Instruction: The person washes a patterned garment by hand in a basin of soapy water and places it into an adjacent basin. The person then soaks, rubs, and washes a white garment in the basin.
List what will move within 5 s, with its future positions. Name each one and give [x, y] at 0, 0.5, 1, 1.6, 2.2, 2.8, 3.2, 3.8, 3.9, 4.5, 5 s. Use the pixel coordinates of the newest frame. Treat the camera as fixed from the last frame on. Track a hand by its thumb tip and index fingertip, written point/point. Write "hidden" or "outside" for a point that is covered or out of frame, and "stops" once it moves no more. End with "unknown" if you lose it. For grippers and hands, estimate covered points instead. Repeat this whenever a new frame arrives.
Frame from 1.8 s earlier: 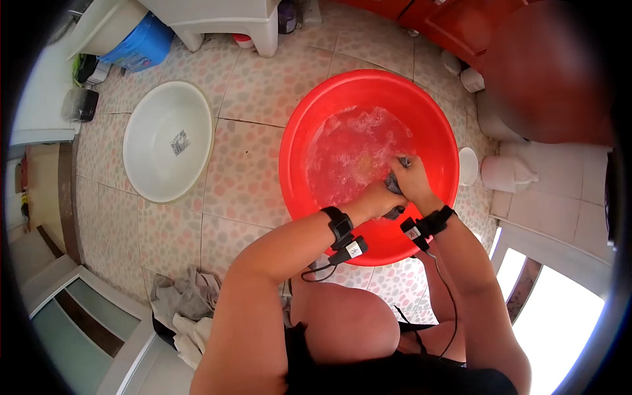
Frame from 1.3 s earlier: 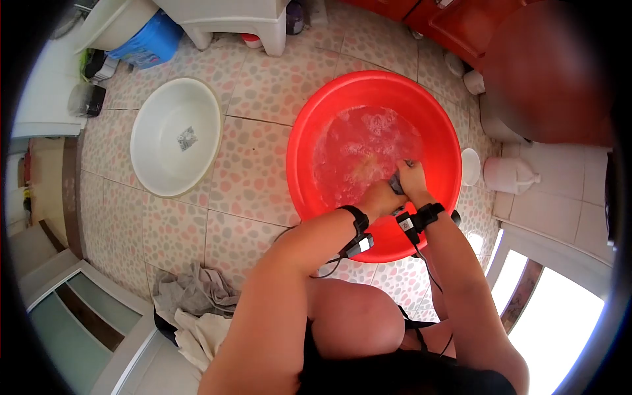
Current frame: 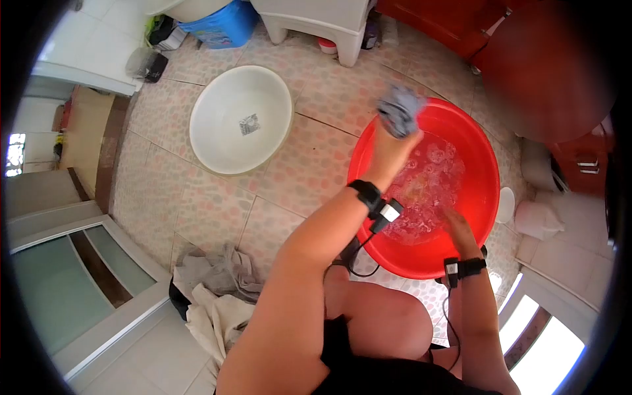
gray patterned garment: [399, 110] [251, 117] [300, 117] stops
white plastic basin: [241, 119] [241, 119] [288, 124] [296, 140] stops
white drawstring pants: [217, 318] [217, 318] [217, 318] [217, 318] [228, 322] [157, 347] [129, 349] hidden hidden hidden hidden
left hand: [418, 133]/[403, 118] [287, 132]/[274, 119] [340, 130]/[336, 118] [240, 204]/[239, 196] [227, 336]/[217, 319] [55, 324]/[52, 313] unknown
right hand: [450, 207]/[438, 205] [438, 223]/[432, 221] [429, 230]/[425, 230] [474, 226]/[476, 205] [497, 280]/[497, 254] [506, 285]/[504, 262] [509, 277]/[507, 254] [504, 271]/[502, 249] [510, 275]/[510, 252] unknown

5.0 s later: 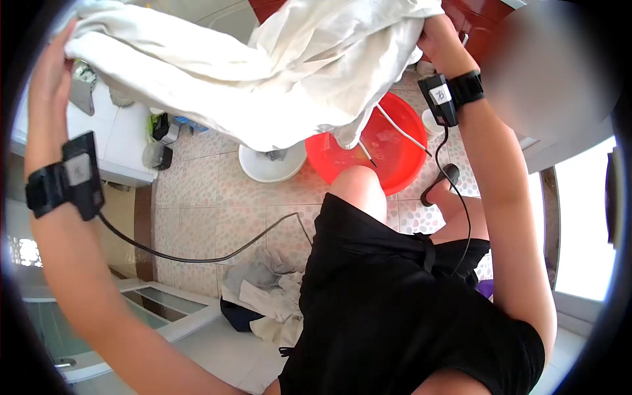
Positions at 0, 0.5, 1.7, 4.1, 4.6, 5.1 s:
white drawstring pants: [272, 79] [307, 95] [261, 65] hidden hidden hidden
right hand: outside [281, 8]/outside [354, 100]/[334, 111] unknown

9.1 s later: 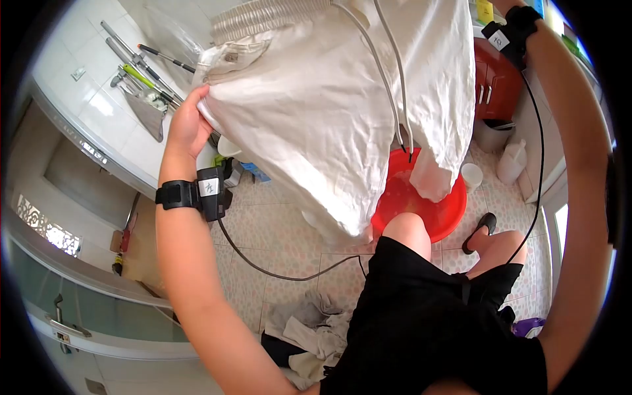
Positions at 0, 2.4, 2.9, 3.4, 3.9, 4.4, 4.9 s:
white drawstring pants: hidden hidden [423, 139] [418, 186] [414, 193] [412, 201] [407, 200]

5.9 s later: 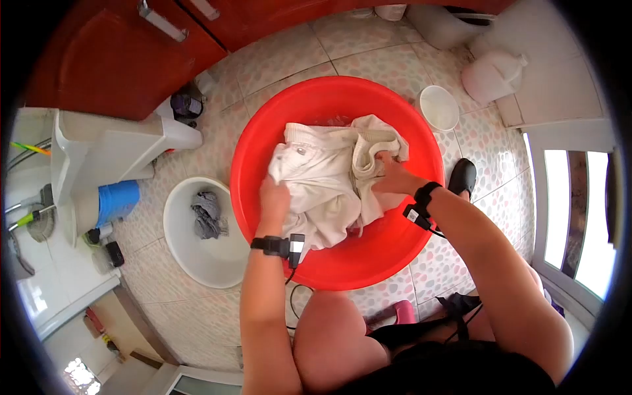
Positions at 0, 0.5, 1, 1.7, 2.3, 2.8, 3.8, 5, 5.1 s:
white drawstring pants: [331, 178] [327, 178] [333, 179] [333, 186] [325, 190] [326, 192] [332, 186] [345, 176] [342, 178]
left hand: [284, 179]/[279, 171] [283, 191]/[290, 194] [313, 194]/[306, 185] [292, 191]/[299, 189] [261, 187]/[284, 183] [275, 190]/[275, 184] [327, 217]/[321, 209] [342, 195]/[339, 193] [342, 194]/[339, 193]
right hand: [376, 182]/[377, 155] [389, 118]/[388, 114] [366, 175]/[358, 158] [385, 144]/[381, 140] [376, 189]/[378, 182] [353, 227]/[342, 210] [370, 227]/[358, 214] [432, 114]/[423, 113] [424, 114]/[420, 115]

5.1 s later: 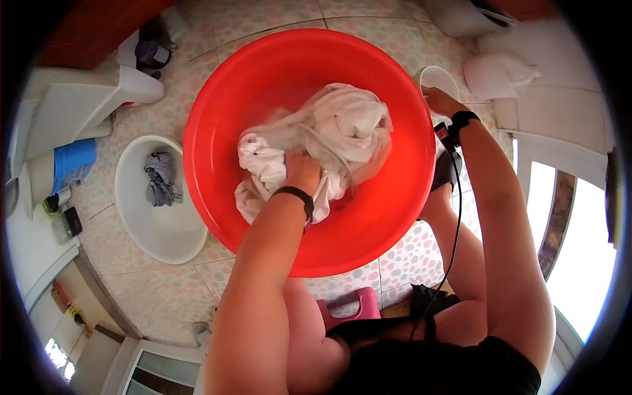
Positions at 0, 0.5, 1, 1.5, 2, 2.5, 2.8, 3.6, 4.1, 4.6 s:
white drawstring pants: [316, 148] [315, 148] [317, 152] [306, 160] [302, 154] [300, 158] [297, 160] [295, 157] [293, 158] [290, 164]
left hand: [313, 166]/[310, 165] [310, 162]/[309, 162] [305, 163]/[305, 163] [282, 167]/[292, 166] [280, 164]/[292, 157] [282, 167]/[289, 164] [284, 152]/[283, 159] [277, 144]/[295, 158] [276, 142]/[294, 151] [268, 139]/[284, 150]
right hand: [420, 95]/[414, 94] [425, 92]/[420, 93] [470, 94]/[456, 84] [438, 112]/[416, 101] [310, 188]/[287, 173] [312, 157]/[308, 156] [308, 155]/[309, 162] [280, 149]/[289, 156] [280, 142]/[289, 149] [295, 123]/[302, 135]

